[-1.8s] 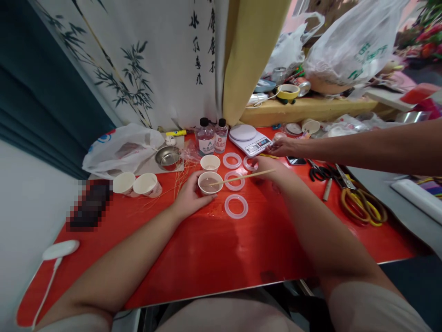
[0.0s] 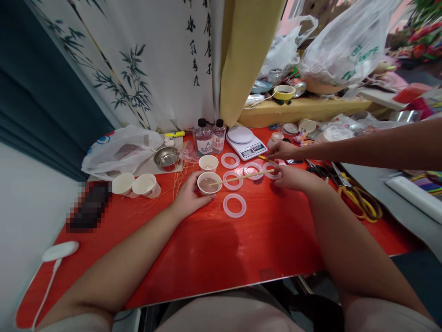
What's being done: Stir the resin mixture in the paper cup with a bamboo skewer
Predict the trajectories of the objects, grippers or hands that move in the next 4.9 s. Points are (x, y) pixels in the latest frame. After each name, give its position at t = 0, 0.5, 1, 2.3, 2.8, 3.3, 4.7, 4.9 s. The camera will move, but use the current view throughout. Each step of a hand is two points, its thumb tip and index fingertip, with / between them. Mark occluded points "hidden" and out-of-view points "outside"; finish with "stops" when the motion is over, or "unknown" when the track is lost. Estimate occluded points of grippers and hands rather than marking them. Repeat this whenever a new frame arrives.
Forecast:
bamboo skewer: (242, 178) (242, 178) (242, 178) (242, 178) (242, 178) (242, 178) (238, 167) (244, 166)
translucent ring mold: (272, 170) (273, 175) hidden hidden hidden hidden (281, 174) (281, 174)
right hand: (276, 187)/(272, 185) (272, 184)/(271, 176) (236, 172)/(231, 163) (241, 183)/(237, 179) (260, 183)/(257, 178) unknown

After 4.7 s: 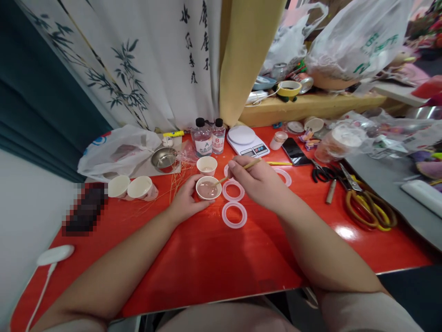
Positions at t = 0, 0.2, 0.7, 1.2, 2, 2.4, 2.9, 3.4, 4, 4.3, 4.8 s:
paper cup of resin: (208, 189) (208, 189) (207, 190) (208, 190) (208, 190) (209, 190) (208, 190) (204, 190) (196, 183) (196, 183) (202, 187)
bamboo skewer: (236, 172) (242, 171) (241, 174) (239, 175) (238, 177) (238, 178) (236, 173) (232, 171) (220, 159) stops
left hand: (214, 201)/(208, 177) (214, 201)/(207, 177) (214, 201)/(207, 177) (214, 201)/(208, 177) (214, 202)/(209, 178) (213, 202)/(209, 178) (214, 201)/(208, 178) (212, 201)/(202, 179) (206, 192)/(194, 173) (206, 192)/(194, 173) (210, 197)/(200, 176)
right hand: (225, 163)/(230, 179) (234, 155)/(238, 175) (230, 162)/(234, 181) (224, 168)/(233, 183) (225, 170)/(233, 186) (225, 170)/(232, 186) (230, 161)/(233, 179) (223, 169)/(228, 165) (262, 174)/(249, 175) (263, 179)/(249, 181) (269, 174)/(240, 178)

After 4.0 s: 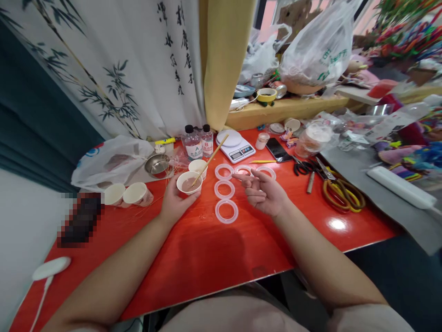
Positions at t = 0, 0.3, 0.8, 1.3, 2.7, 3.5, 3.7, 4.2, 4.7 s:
paper cup of resin: (189, 184) (189, 185) (195, 188) (199, 189) (200, 190) (201, 190) (200, 190) (197, 187) (195, 185)
bamboo skewer: (209, 160) (209, 160) (209, 160) (220, 173) (222, 174) (224, 172) (228, 168) (221, 169) (233, 153)
left hand: (199, 192)/(186, 175) (199, 192)/(186, 176) (203, 196)/(192, 178) (205, 199)/(198, 178) (205, 200)/(199, 179) (205, 200)/(199, 179) (203, 199)/(198, 178) (203, 195)/(194, 178) (203, 192)/(193, 176)
right hand: (248, 171)/(236, 173) (249, 175)/(236, 178) (249, 169)/(227, 175) (218, 164)/(215, 174) (223, 164)/(220, 174) (224, 163)/(222, 174) (232, 156)/(228, 165) (229, 155)/(228, 160) (253, 139)/(252, 142)

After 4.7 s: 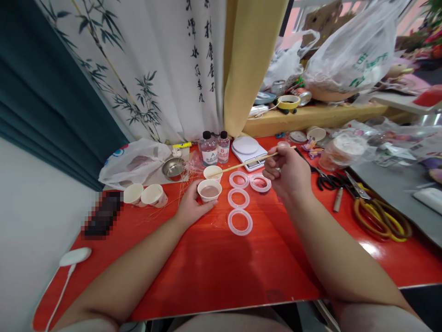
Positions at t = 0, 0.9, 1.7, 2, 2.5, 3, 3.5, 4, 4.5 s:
bamboo skewer: (250, 162) (250, 160) (240, 179) (232, 180) (249, 161) (254, 164) (237, 177) (248, 162) (253, 166)
right hand: (275, 149)/(273, 152) (281, 147)/(278, 150) (245, 171)/(242, 179) (251, 162)/(249, 166) (275, 148)/(276, 151) (270, 150)/(269, 157) (250, 162)/(249, 167) (275, 148)/(276, 152) (269, 149)/(268, 159)

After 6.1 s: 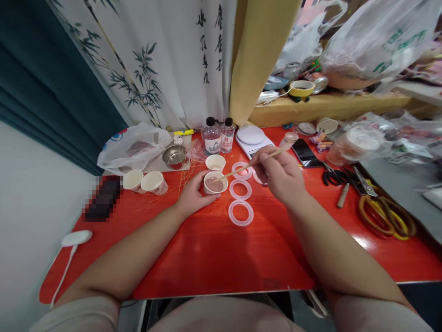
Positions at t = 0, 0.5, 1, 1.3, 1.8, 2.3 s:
bamboo skewer: (249, 165) (243, 174) (244, 173) (244, 173) (244, 173) (243, 168)
right hand: (259, 153)/(255, 163) (250, 161)/(244, 171) (250, 161)/(244, 171) (250, 162)/(244, 172) (249, 163)/(243, 174) (252, 154)/(248, 164)

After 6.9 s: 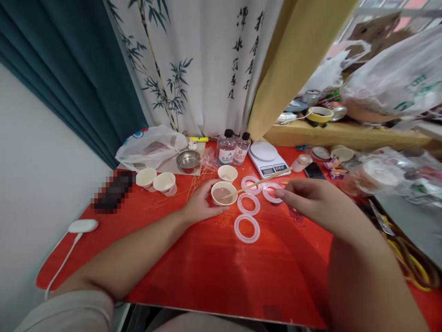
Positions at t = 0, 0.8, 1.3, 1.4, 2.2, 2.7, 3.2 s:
paper cup of resin: (224, 195) (227, 197) (224, 203) (222, 204) (213, 201) stops
bamboo skewer: hidden (270, 195) (266, 203) (260, 205) (245, 210) (230, 211) (228, 213)
left hand: (228, 208)/(224, 183) (229, 212)/(229, 186) (225, 219)/(227, 193) (224, 222)/(226, 195) (216, 216)/(214, 191) (212, 216)/(213, 193) (211, 213)/(211, 191)

